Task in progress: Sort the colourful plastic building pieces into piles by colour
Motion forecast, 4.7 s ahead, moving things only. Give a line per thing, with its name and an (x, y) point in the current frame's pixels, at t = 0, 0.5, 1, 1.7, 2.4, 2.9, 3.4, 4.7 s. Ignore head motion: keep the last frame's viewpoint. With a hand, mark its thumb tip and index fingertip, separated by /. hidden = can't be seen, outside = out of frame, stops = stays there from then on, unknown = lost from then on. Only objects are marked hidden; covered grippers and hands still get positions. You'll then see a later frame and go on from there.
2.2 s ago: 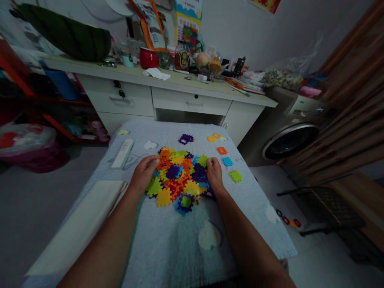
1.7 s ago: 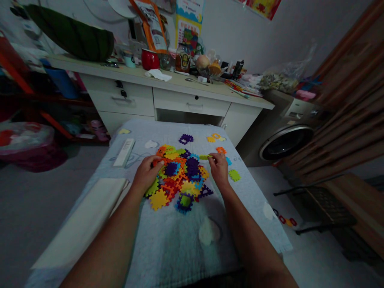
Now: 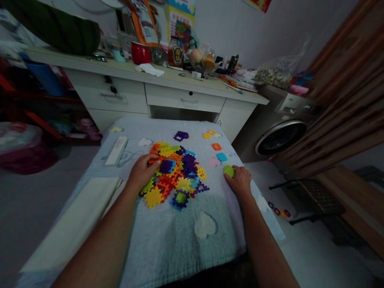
yellow square frame piece: (202, 173) (202, 173) (202, 173) (201, 169) (207, 157) (211, 133) stops
right hand: (226, 174)/(233, 167) (226, 170)/(234, 165) (228, 172)/(233, 164) (201, 175)/(199, 166) (211, 157)/(212, 156) (212, 135)/(215, 134) (211, 126)/(212, 127) (193, 153)/(190, 151)

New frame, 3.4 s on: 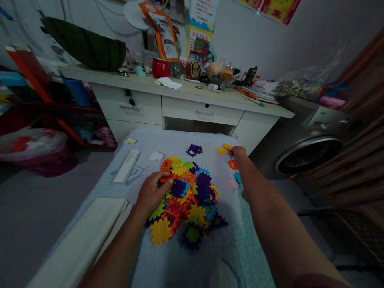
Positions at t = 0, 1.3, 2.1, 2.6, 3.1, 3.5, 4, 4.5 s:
light blue square piece: (203, 172) (200, 173) (249, 169) (245, 178) stops
solid purple square piece: (203, 181) (203, 181) (203, 181) (203, 181) (203, 181) (203, 181) (206, 176) (200, 151)
right hand: (227, 141)/(228, 141) (207, 172)/(205, 170) (252, 168)/(249, 165) (243, 175)/(242, 176) (242, 170)/(241, 171) (213, 176)/(211, 173) (211, 173)/(208, 170) (207, 153)/(208, 151)

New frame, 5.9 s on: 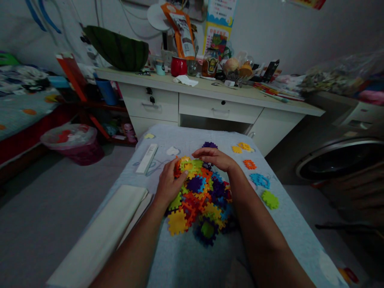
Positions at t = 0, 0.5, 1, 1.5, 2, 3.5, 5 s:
purple square frame piece: (207, 166) (207, 164) (212, 156) (221, 149) (217, 149) hidden hidden
purple toothed frame piece: hidden hidden (208, 165) (208, 165) (208, 165) (216, 148) (215, 147)
right hand: (200, 160)/(195, 156) (211, 166)/(207, 161) (217, 156)/(218, 154) (222, 149)/(228, 148) (222, 152)/(222, 150) (217, 148)/(220, 148) (195, 186)/(195, 175)

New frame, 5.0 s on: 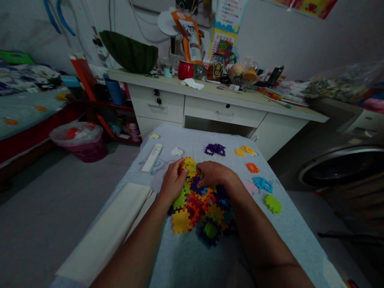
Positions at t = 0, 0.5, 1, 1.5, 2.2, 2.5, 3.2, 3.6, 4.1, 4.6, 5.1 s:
solid purple square piece: (197, 185) (198, 183) (199, 181) (204, 165) (214, 147) (214, 148) (214, 148) (214, 148) (214, 148) hidden hidden
solid purple square piece: hidden hidden hidden (224, 191) (224, 191) (224, 191) (224, 191) (224, 189) (216, 181) (212, 149) (208, 148)
right hand: (199, 187)/(199, 176) (200, 186)/(200, 175) (203, 183)/(201, 175) (207, 163)/(209, 158) (216, 146)/(217, 142) (220, 151)/(220, 147) (222, 194)/(217, 183) (221, 193)/(219, 188) (219, 170)/(221, 176) (216, 150)/(219, 152) (213, 149)/(212, 146)

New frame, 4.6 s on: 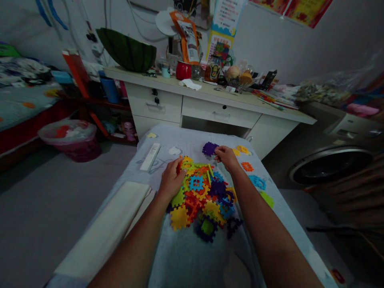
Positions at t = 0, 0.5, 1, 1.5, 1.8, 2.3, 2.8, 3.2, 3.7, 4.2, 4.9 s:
purple toothed square piece: (218, 188) (218, 188) (218, 188) (218, 188) (218, 191) (216, 184) (219, 150) (217, 149) (218, 150) (218, 150) hidden
solid purple square piece: hidden hidden hidden hidden hidden (220, 197) (220, 197) (220, 197) (220, 197) (219, 195) (217, 153)
right hand: (213, 149)/(215, 151) (210, 149)/(209, 146) (220, 183)/(218, 178) (217, 193)/(216, 185) (215, 193)/(212, 184) (220, 182)/(218, 175) (220, 149)/(226, 150) (221, 151)/(224, 150) (224, 179)/(225, 179) (223, 196)/(223, 192) (221, 154)/(225, 154)

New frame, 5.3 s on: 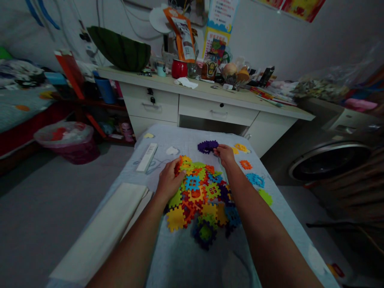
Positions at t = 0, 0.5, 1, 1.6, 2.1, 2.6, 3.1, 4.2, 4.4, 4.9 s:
purple square frame piece: (226, 194) (226, 194) (226, 194) (231, 197) (232, 181) (216, 150) (211, 145) stops
right hand: (216, 148)/(219, 146) (224, 167)/(224, 164) (222, 199)/(222, 186) (229, 199)/(228, 192) (231, 181)/(233, 178) (218, 150)/(222, 151) (214, 145)/(216, 144) (226, 195)/(224, 192) (222, 200)/(221, 191) (214, 211)/(221, 200)

